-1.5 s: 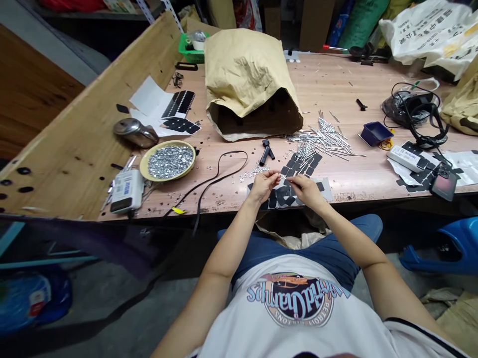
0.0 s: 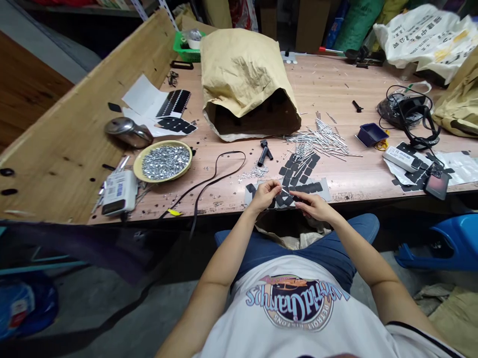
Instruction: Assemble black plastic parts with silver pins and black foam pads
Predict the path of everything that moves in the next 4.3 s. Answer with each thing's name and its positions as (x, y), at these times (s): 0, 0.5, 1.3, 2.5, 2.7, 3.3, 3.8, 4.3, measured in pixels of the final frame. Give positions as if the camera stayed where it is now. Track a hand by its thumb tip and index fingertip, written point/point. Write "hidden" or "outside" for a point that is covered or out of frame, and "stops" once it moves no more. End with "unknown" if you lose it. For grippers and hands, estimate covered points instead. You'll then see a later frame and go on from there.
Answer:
silver pin: (290, 196) (301, 202) (312, 196) (297, 197) (297, 197) hidden hidden hidden
left hand: (286, 186)/(281, 190) (283, 183)/(284, 182) (278, 179)/(279, 181) (294, 188)/(289, 192) (294, 187)/(289, 190) (266, 177)/(266, 184) (252, 176)/(252, 180) (267, 158)/(263, 158)
right hand: (293, 204)/(285, 194) (312, 206)/(306, 199) (309, 204)/(305, 198) (301, 207)/(294, 197) (301, 208)/(294, 197) (290, 218)/(285, 215) (294, 150)/(291, 151) (294, 152)/(289, 144)

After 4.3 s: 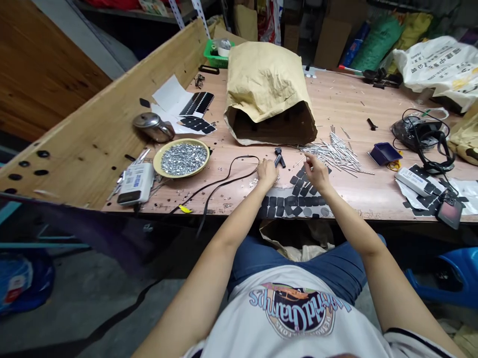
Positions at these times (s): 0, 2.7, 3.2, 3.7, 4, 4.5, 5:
bunch of black plastic parts: hidden hidden hidden (282, 139) (286, 162) (296, 188) (286, 189)
black plastic part: (280, 156) (280, 156) (280, 156) (280, 156) (280, 156) (280, 156) (382, 178)
silver pin: (305, 152) (341, 204) (338, 198) (340, 193) hidden hidden hidden
left hand: (277, 166)/(274, 165) (257, 106)/(252, 91) (280, 128)/(272, 121) (282, 144)/(285, 139) (292, 153)/(295, 160) (305, 193)/(306, 184) (297, 192)/(295, 189)
right hand: (305, 164)/(301, 155) (329, 220)/(333, 207) (326, 209)/(326, 199) (335, 200)/(328, 194) (338, 186)/(333, 185) (307, 190)/(313, 202) (377, 166)/(375, 176)

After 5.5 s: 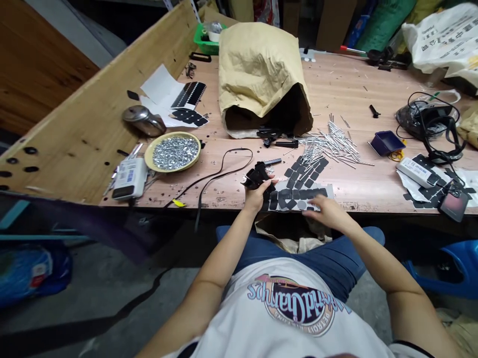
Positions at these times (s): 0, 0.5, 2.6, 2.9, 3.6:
bunch of black plastic parts: (257, 176) (243, 173) (290, 195) (287, 195) (279, 194)
black plastic part: (272, 162) (266, 153) hidden hidden hidden
left hand: (271, 178)/(267, 174) (259, 170)/(256, 170) (295, 196)/(286, 191) unknown
right hand: (305, 207)/(305, 203) (271, 166)/(269, 163) (308, 176)/(299, 179) (293, 178)/(287, 159) (298, 152)/(298, 142)

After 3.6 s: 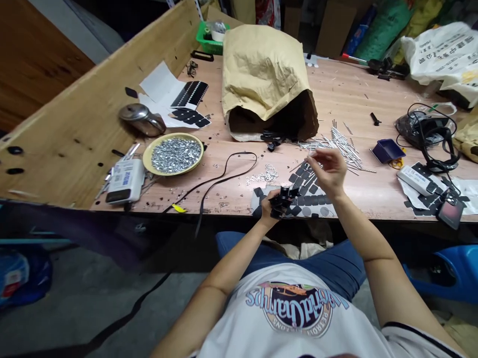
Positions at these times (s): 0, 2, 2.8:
bunch of black plastic parts: (283, 201) (286, 201) (299, 203)
left hand: (290, 198)/(282, 194) (292, 198)/(284, 193) (297, 201)/(298, 194)

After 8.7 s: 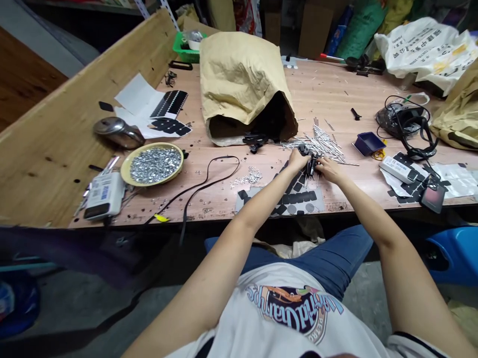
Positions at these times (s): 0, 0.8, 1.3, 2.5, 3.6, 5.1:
bunch of black plastic parts: (309, 159) (300, 162) stops
silver pin: hidden (308, 173) (281, 191) (284, 199) (311, 190) (296, 208)
left hand: (309, 157)/(302, 151) (262, 173)/(266, 173) (276, 185)/(270, 179) (281, 195)/(276, 174) (266, 185)/(263, 183) (264, 185)/(265, 185)
right hand: (319, 169)/(314, 170) (312, 179)/(306, 174) (282, 196)/(282, 200) (283, 203)/(286, 208) (314, 201)/(308, 195) (298, 209)/(293, 207)

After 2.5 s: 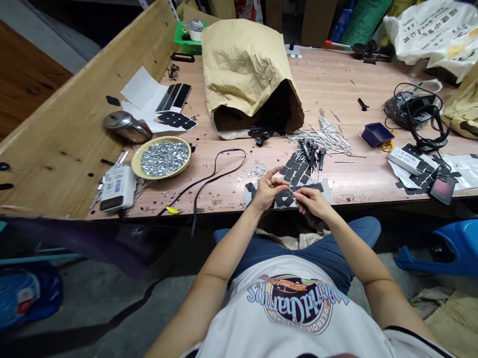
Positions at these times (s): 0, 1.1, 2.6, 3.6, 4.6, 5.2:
silver pin: (292, 191) (317, 182) (303, 200) hidden hidden hidden
silver pin: hidden hidden hidden (295, 171) (288, 185) (289, 193)
left hand: (289, 187)/(283, 166) (273, 178)/(270, 176) (271, 178)/(272, 177) (276, 166)/(271, 167) (286, 182)/(277, 167) (287, 191)/(285, 169)
right hand: (291, 194)/(294, 200) (321, 193)/(314, 188) (304, 201)/(299, 199) (295, 174)/(291, 175) (287, 187)/(290, 194) (288, 196)/(293, 198)

